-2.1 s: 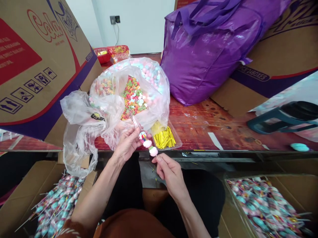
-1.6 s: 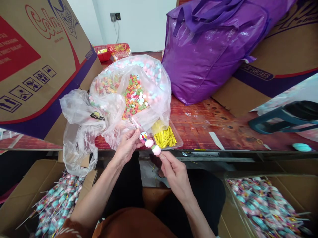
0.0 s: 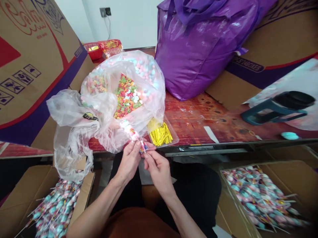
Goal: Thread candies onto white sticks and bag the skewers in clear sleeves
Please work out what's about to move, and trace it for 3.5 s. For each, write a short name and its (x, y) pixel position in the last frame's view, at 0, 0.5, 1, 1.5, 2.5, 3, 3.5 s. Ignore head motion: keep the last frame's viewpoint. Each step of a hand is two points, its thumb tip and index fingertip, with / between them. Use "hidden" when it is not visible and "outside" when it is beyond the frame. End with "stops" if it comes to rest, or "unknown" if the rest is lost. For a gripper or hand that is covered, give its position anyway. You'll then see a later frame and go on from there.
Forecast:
candy skewer on white stick: (133, 134) (124, 129) (133, 129) (156, 131) (164, 140) (168, 137) (201, 188)
clear printed plastic sleeve: (130, 132) (122, 125) (133, 127) (157, 128) (165, 137) (169, 135) (197, 194)
gold twist tie: hidden hidden hidden (145, 146) (157, 153) (164, 151) (210, 169)
left hand: (142, 140)/(145, 141) (133, 141)/(137, 139) (136, 141)/(133, 147) (150, 142)/(148, 141) (160, 152)/(158, 152) (169, 153)/(163, 152) (205, 157)/(204, 165)
right hand: (145, 154)/(143, 163) (147, 147)/(146, 155) (163, 131)/(160, 133) (153, 148)/(153, 153) (161, 153)/(163, 157) (171, 159)/(165, 155) (214, 173)/(208, 178)

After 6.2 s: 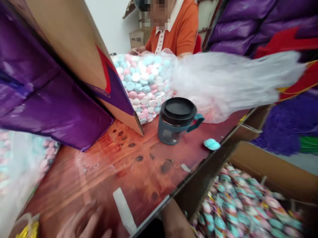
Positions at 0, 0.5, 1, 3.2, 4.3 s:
white tissue: hidden (194, 212) (140, 155) (121, 154) (64, 232)

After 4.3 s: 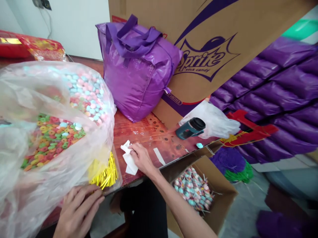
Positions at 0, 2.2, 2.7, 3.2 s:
white tissue: (129, 157) hidden hidden (147, 139)
left hand: (97, 195)/(103, 192) (68, 187)/(73, 182) stops
right hand: (135, 147)/(131, 147) (116, 135)/(112, 136) (116, 126)/(112, 126) (148, 136)/(143, 136)

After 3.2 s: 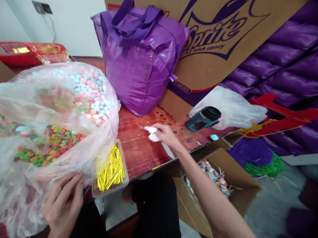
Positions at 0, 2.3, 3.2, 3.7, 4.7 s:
white tissue: (153, 134) (166, 136) (156, 133) (157, 134) (157, 129)
right hand: (153, 130)/(149, 131) (166, 136)/(164, 139) (158, 132)/(157, 135) (158, 133)/(156, 134) (159, 128)/(156, 130)

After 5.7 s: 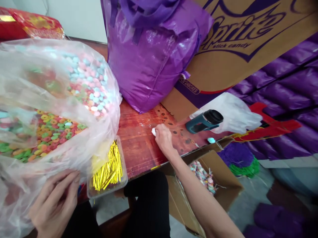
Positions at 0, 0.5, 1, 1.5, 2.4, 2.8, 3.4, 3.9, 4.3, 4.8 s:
white tissue: (154, 132) (169, 129) (170, 133) (170, 134) (154, 128) (169, 132) (143, 145) (138, 149) (159, 134) (157, 119)
right hand: (157, 130)/(155, 133) (168, 129)/(167, 125) (176, 136)/(173, 131) (175, 133)/(173, 132) (154, 133)/(149, 135) (171, 134)/(169, 139) (153, 142)/(153, 149) (141, 153)/(139, 160) (163, 137)/(160, 141) (156, 120)/(152, 123)

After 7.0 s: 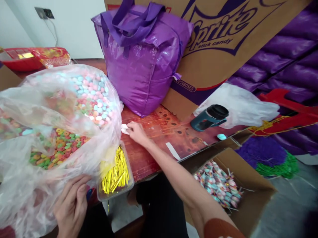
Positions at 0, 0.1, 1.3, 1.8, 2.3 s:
white tissue: (125, 129) (134, 115) (203, 179) (177, 164) hidden
clear tray of gold twist ties: (115, 172) (115, 172) (115, 172) (115, 172) (152, 201)
right hand: (130, 126)/(128, 129) (134, 119)/(130, 121) (207, 181)/(203, 185) (179, 162)/(177, 164) (180, 169)/(176, 172)

